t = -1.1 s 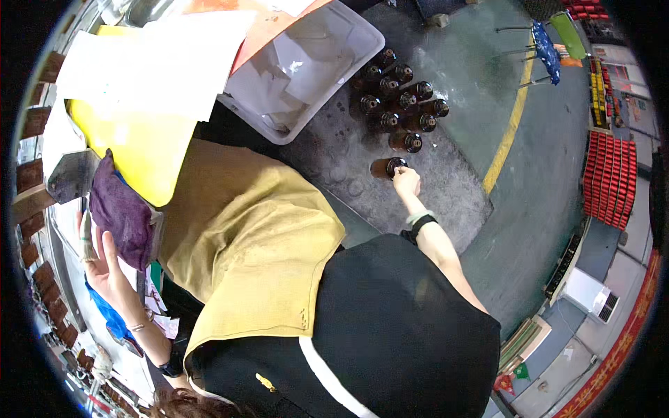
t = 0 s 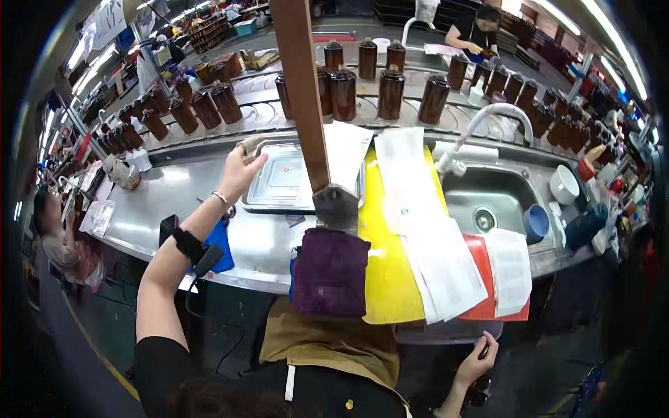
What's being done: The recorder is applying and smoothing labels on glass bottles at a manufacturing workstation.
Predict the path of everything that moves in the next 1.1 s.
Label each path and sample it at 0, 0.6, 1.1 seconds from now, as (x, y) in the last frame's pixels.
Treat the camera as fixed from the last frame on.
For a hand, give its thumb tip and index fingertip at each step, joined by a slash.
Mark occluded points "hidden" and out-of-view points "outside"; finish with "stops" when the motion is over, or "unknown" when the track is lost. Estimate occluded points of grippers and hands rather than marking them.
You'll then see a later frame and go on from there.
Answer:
amber glass bottle: (286, 96) (319, 96) (201, 180)
left hand: (265, 156)/(258, 138) (328, 90)/(307, 77) (224, 174)/(194, 151)
right hand: (484, 339)/(483, 335) (454, 298)/(454, 292) (436, 321)/(438, 316)

